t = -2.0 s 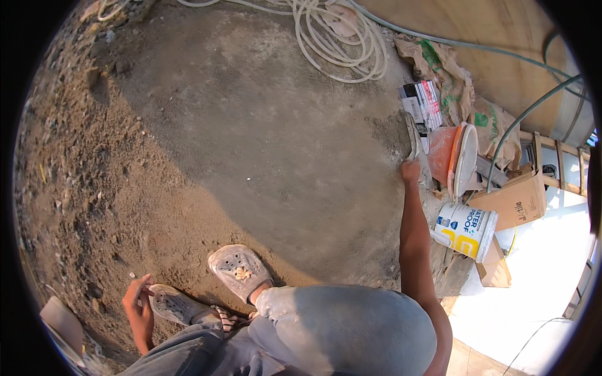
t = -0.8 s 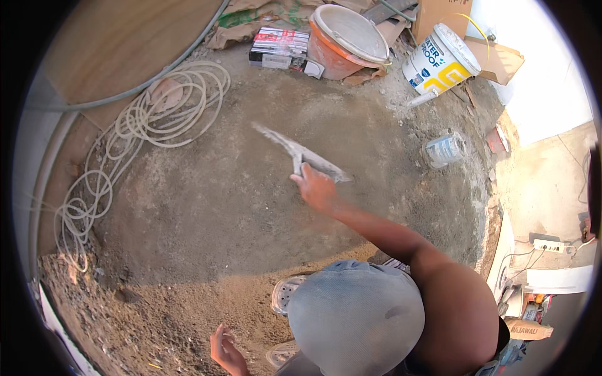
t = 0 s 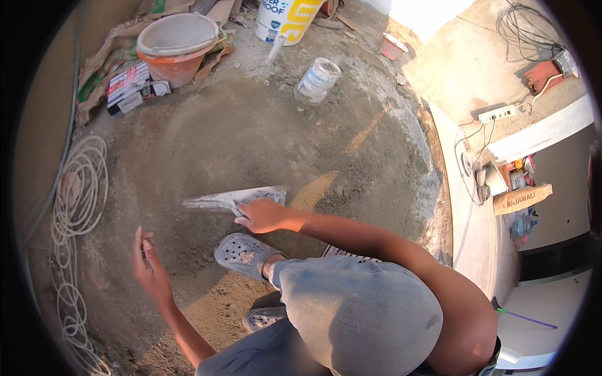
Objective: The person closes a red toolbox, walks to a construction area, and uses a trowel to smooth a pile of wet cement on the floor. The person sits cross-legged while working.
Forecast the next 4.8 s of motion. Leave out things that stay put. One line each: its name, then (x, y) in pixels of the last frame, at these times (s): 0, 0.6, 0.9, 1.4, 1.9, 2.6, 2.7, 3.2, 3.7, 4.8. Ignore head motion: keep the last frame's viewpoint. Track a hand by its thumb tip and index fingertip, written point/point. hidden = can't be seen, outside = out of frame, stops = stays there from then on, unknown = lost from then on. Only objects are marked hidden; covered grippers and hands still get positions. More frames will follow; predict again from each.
metal finishing trowel: (235, 199) (368, 157) (385, 124) (368, 83) (371, 75) (325, 72) (333, 79) (308, 70) (309, 96) (322, 75)
left hand: (147, 246)/(141, 231) (168, 304)/(159, 298) (162, 304)/(150, 298) (228, 258)/(228, 256) (251, 172)/(247, 170) (238, 169)/(235, 173) (235, 173)/(233, 176) (233, 178)/(232, 180) (243, 179)/(245, 179) (243, 186)/(244, 189)
right hand: (249, 216)/(255, 207) (354, 159)/(358, 165) (373, 122)/(377, 128) (356, 81)/(360, 85) (363, 79)/(367, 84) (327, 83)/(331, 85) (337, 91)/(340, 92) (317, 80)/(318, 79) (325, 99)/(319, 92) (320, 57)/(324, 70)

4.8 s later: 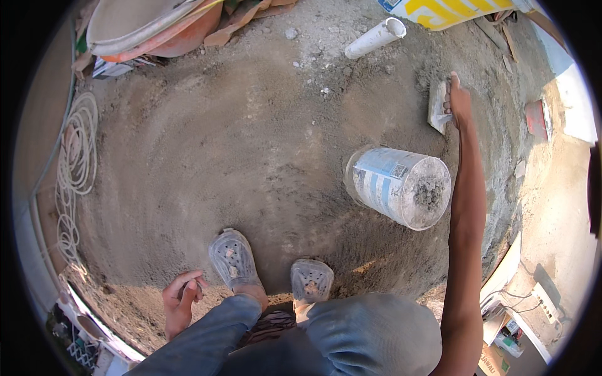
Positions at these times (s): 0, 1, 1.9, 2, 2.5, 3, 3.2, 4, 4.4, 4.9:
metal finishing trowel: (439, 106) (435, 120) (478, 262) (477, 259) (489, 232) (455, 282) (449, 295) (417, 326) (433, 293) (454, 270)
left hand: (193, 282)/(199, 274) (190, 258)/(195, 249) (209, 242)/(210, 234) (211, 245)/(212, 236) (208, 244)/(212, 235) (209, 248)/(213, 239) (221, 240)/(226, 231) (266, 239)/(272, 219) stops
right hand: (453, 79)/(447, 100) (436, 132)/(444, 139) (475, 253)/(474, 259) (475, 252)/(474, 258) (485, 220)/(485, 226) (449, 284)/(454, 288) (440, 292)/(442, 297) (407, 328)/(403, 331) (428, 295)/(417, 297) (453, 271)/(444, 275)

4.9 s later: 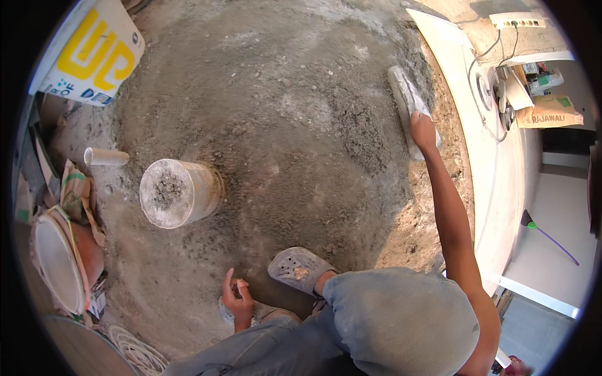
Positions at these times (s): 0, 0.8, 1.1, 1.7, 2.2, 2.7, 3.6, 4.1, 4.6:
metal finishing trowel: (410, 108) (363, 99) (430, 222) (337, 141) (426, 255) (431, 256) (423, 234) (425, 228) (411, 212)
right hand: (408, 111)/(410, 121) (376, 118)/(381, 123) (430, 215)/(424, 226) (328, 159)/(339, 162) (436, 250)/(425, 254) (433, 253)/(425, 259) (427, 224)/(420, 229) (434, 212)/(427, 218) (416, 202)/(409, 212)

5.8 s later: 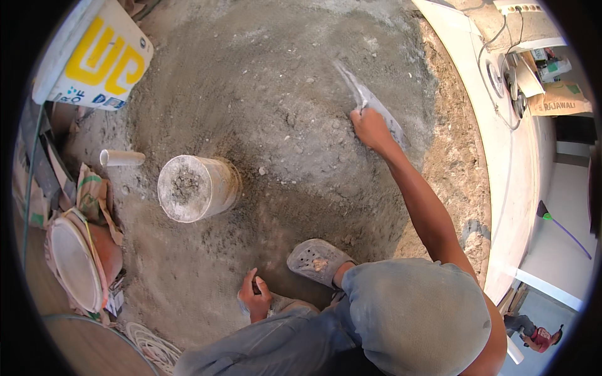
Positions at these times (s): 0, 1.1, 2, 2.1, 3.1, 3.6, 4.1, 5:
metal finishing trowel: (369, 103) (305, 82) (331, 20) (327, 22) (367, 145) (405, 150) (333, 134) (347, 127)
left hand: (259, 277)/(255, 270) (260, 282)/(258, 277) (258, 345)/(255, 343) (256, 342)/(253, 339) (256, 295)/(244, 286) (254, 294)/(242, 286) (254, 294)/(244, 285) (255, 296)/(248, 287)
right hand: (358, 114)/(364, 125) (326, 90)/(338, 94) (334, 11)/(344, 18) (325, 13)/(334, 18) (358, 138)/(360, 154) (396, 162)/(396, 168) (323, 119)/(324, 129) (313, 132)/(327, 127)

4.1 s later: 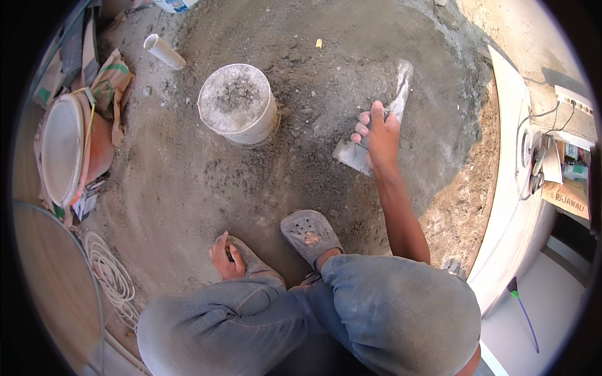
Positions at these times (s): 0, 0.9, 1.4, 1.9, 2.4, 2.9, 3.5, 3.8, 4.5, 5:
metal finishing trowel: (381, 120) (395, 121) (430, 93) (424, 124) (448, 135) (448, 41) (470, 4) (479, 24) (469, 15) (427, 12)
left hand: (233, 245)/(226, 232) (232, 247)/(228, 236) (232, 247)/(228, 235) (231, 229)/(228, 217) (166, 161)/(133, 122) outside (124, 203)/(97, 213) (243, 178)/(220, 182) (349, 150)/(357, 176) (357, 162)/(354, 173)
right hand: (379, 103)/(374, 113) (364, 110)/(376, 113) (406, 105)/(414, 112) (403, 127)/(411, 135) (438, 123)/(440, 145) (445, 26)/(443, 34) outside/(467, 1) (475, 20)/(475, 29) (466, 12)/(468, 21) (435, 12)/(437, 22)

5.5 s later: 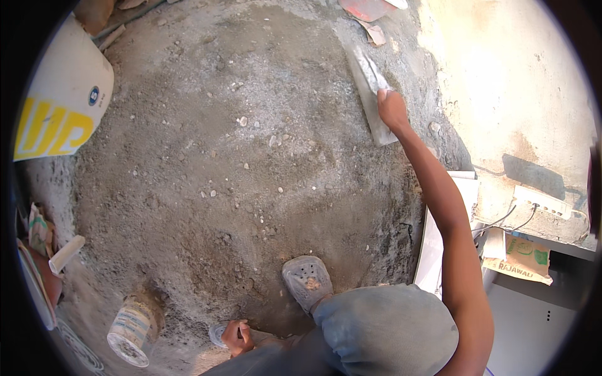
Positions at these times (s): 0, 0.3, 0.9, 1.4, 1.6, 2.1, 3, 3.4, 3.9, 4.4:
metal finishing trowel: (373, 94) (409, 95) (423, 77) (396, 85) (405, 87) (403, 105) (371, 93) (354, 111) (343, 78) (347, 43)
right hand: (385, 91)/(389, 101) (421, 85)/(414, 88) (424, 76)/(419, 78) (412, 78)/(408, 79) (407, 79)/(403, 80) (402, 99)/(401, 109) (376, 88)/(380, 98) (358, 96)/(362, 105) (332, 61)/(340, 70) (341, 44)/(347, 55)

